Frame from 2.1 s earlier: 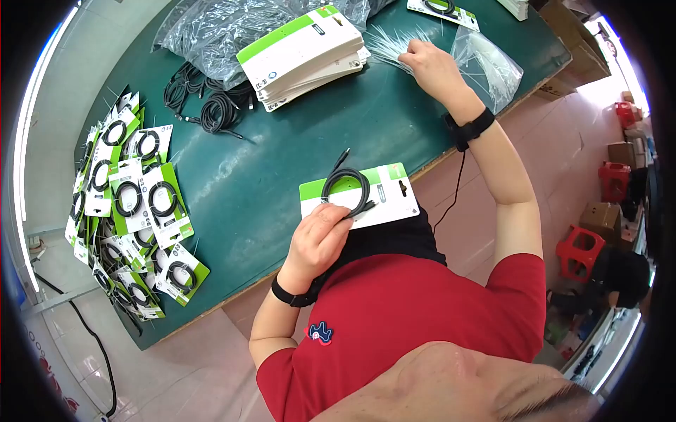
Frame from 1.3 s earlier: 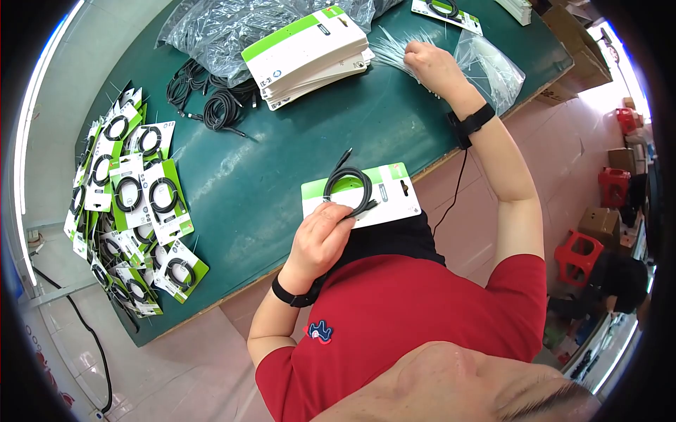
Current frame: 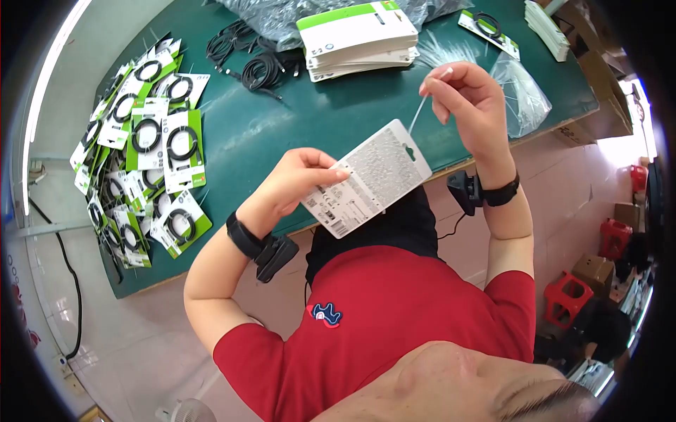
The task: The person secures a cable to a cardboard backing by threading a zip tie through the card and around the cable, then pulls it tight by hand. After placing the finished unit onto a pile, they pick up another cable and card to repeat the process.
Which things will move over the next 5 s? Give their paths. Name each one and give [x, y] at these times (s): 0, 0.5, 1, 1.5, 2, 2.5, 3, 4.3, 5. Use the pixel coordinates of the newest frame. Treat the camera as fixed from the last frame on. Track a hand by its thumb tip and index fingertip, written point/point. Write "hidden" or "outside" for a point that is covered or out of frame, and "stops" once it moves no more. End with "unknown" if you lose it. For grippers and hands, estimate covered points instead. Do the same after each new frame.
green and white backing card: [367, 179] [368, 189] [366, 193] [364, 197] [363, 195] [362, 194] [361, 196] [376, 222] [374, 205]
coiled black cable: hidden hidden hidden hidden hidden hidden hidden [368, 200] [361, 189]
white zip tie: [421, 103] [365, 140] [365, 143] [348, 178] hidden hidden hidden [378, 220] [373, 170]
right hand: [425, 93]/[427, 82] [370, 136]/[370, 131] [371, 137]/[371, 131] [358, 178]/[351, 171] [357, 185]/[349, 177] [371, 186]/[352, 176] [374, 188]/[355, 179] [389, 218]/[388, 215] [386, 186]/[383, 180]

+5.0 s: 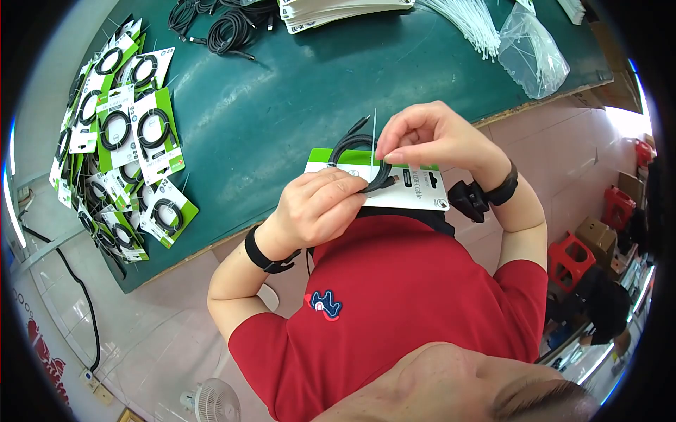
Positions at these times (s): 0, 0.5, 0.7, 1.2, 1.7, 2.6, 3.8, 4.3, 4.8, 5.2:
green and white backing card: [376, 180] [377, 183] [376, 181] [378, 177] [377, 179] [375, 176] [384, 167] [383, 165] [384, 164] [373, 154]
coiled black cable: [359, 161] [362, 165] [360, 162] [361, 160] [360, 155] [361, 146] [361, 142] [362, 141] [363, 141] [360, 134]
white zip tie: [374, 139] [380, 138] [377, 162] [373, 154] [372, 174] [374, 173] [372, 164] stops
left hand: [352, 200]/[357, 196] [353, 201]/[360, 200] [350, 200]/[358, 197] [351, 195]/[358, 192] [353, 191]/[358, 189] [357, 181]/[357, 180] [357, 167]/[356, 161] [364, 163]/[357, 160] [363, 164]/[356, 161] [360, 158]/[355, 153]
right hand: [391, 158]/[387, 150] [385, 170]/[380, 160] [386, 161]/[375, 155] [376, 144]/[359, 137] [391, 170]/[378, 162] [395, 176]/[386, 166] [391, 152]/[381, 148] [393, 147]/[384, 148] [392, 152]/[385, 152] [396, 154]/[382, 151]

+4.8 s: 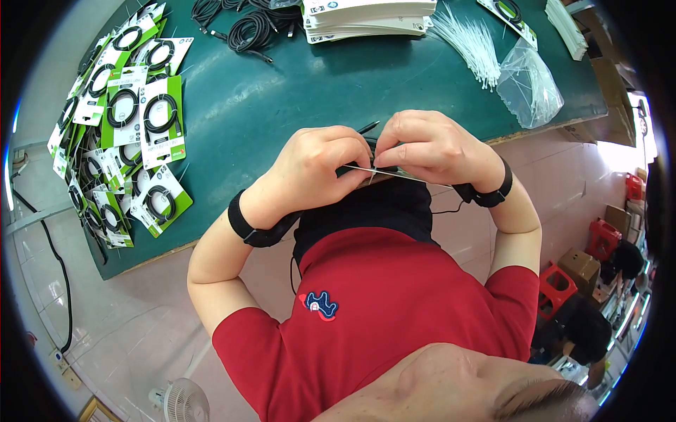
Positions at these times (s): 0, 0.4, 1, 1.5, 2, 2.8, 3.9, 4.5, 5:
green and white backing card: [384, 173] [375, 163] [370, 141] [367, 137] [367, 141] [378, 150] [374, 159] stops
coiled black cable: [368, 150] [365, 143] [349, 135] [334, 122] [347, 126] [354, 137] [367, 155] stops
white zip tie: [373, 174] [372, 170] [357, 155] [356, 177] [354, 163] [363, 178] hidden hidden hidden
left hand: [364, 171]/[359, 167] [362, 165]/[359, 160] [345, 151]/[339, 145] [336, 159]/[335, 159] [338, 161]/[337, 152] [354, 177]/[359, 161] [368, 190]/[376, 177] [368, 187]/[375, 172] [368, 185]/[372, 171]
right hand: [393, 164]/[387, 161] [397, 164]/[386, 160] [378, 185]/[361, 179] [361, 180]/[351, 168] [358, 171]/[347, 162] [381, 188]/[371, 180] [399, 176]/[404, 163] [391, 182]/[398, 177] [393, 185]/[394, 177]

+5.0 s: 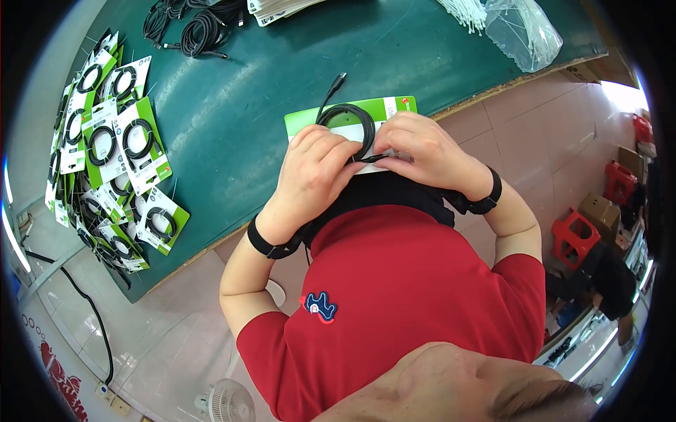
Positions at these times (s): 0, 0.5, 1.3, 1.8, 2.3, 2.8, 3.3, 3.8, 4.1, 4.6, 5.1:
green and white backing card: [354, 137] [352, 138] [350, 143] [351, 147] [356, 144] [322, 133] [345, 134] [346, 136] [344, 141] [328, 152] [335, 157]
coiled black cable: [346, 131] [346, 135] [347, 139] [347, 141] [346, 143] [304, 145] [334, 140] [336, 149] [338, 156] [333, 164] [334, 169]
white zip tie: hidden [353, 160] [356, 161] [357, 164] [355, 168] [325, 168] [335, 172] [332, 174] [328, 177] [322, 180] [322, 182]
white zip tie: hidden hidden hidden hidden hidden hidden hidden [461, 8] [370, 55] [287, 163] [327, 98]
left hand: [356, 165]/[356, 148] [339, 167]/[336, 156] [328, 129]/[334, 114] [329, 128]/[332, 115] [326, 135]/[332, 117] [274, 145]/[271, 126] [306, 159]/[311, 147] [307, 166]/[314, 154] [304, 174]/[317, 159] [303, 174]/[313, 159] [306, 179]/[310, 171]
right hand: [385, 159]/[383, 150] [377, 158]/[369, 142] [361, 119]/[354, 108] [368, 125]/[363, 112] [413, 141]/[407, 139] [388, 121]/[377, 119] [458, 13]/[466, 14] [475, 13]/[474, 14] [435, 53]/[427, 50] [337, 157]/[325, 157] [332, 61]/[330, 66]

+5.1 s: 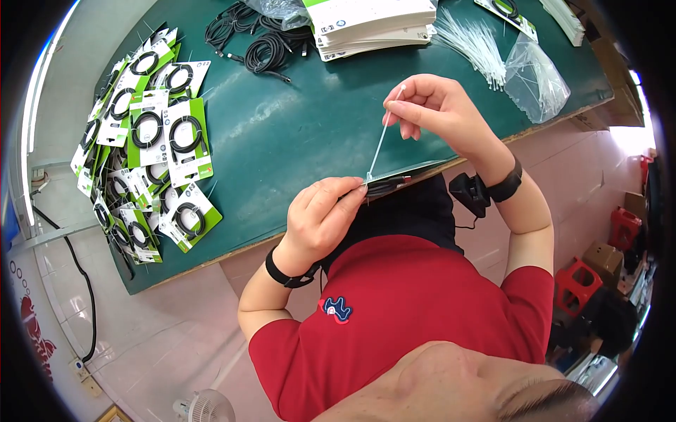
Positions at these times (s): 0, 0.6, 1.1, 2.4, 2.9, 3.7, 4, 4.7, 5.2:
green and white backing card: [380, 180] [379, 186] [380, 187] [380, 185] [377, 169] [376, 165] [373, 167] [386, 200] hidden
coiled black cable: [378, 190] [379, 207] [380, 209] [382, 203] [380, 179] [374, 175] [371, 176] [386, 199] hidden
white zip tie: [368, 199] hidden hidden hidden hidden hidden hidden [402, 213] hidden
white zip tie: [384, 131] [385, 138] hidden [372, 203] [374, 177] [387, 187] [379, 178] [370, 166] [369, 170]
left hand: [353, 196]/[361, 187] [354, 215]/[360, 204] [356, 215]/[361, 208] [356, 207]/[362, 199] [360, 179]/[364, 173] [356, 172]/[357, 168] [358, 174]/[357, 169] [369, 183]/[365, 174] unknown
right hand: [393, 104]/[389, 107] [386, 121]/[384, 125] unknown

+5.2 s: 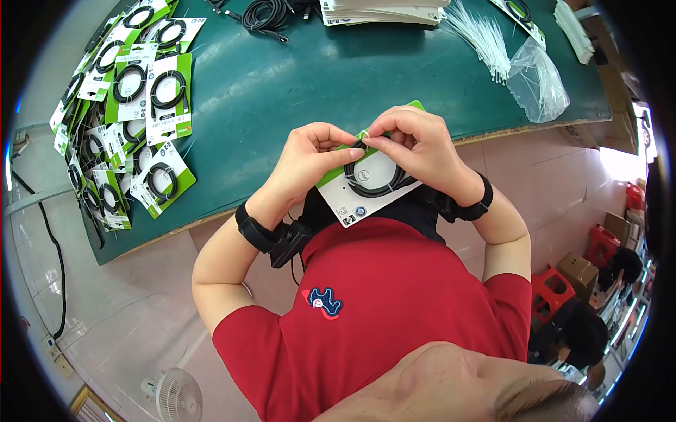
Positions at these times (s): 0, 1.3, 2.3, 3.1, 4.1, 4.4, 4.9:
green and white backing card: hidden [382, 154] [407, 155] [371, 121] [367, 137] [364, 135] [364, 133]
coiled black cable: hidden [369, 162] [388, 166] [365, 129] [369, 141] [366, 142] [364, 138]
white zip tie: hidden [385, 187] [404, 197] [386, 136] hidden hidden hidden
white zip tie: [362, 136] [346, 140] [364, 143] [342, 123] hidden hidden hidden
right hand: [371, 141]/[375, 135] [441, 106]/[444, 87] [416, 159]/[388, 115] [389, 113]/[388, 93] [378, 128]/[377, 114] [391, 170]/[386, 154] [389, 164]/[388, 151]

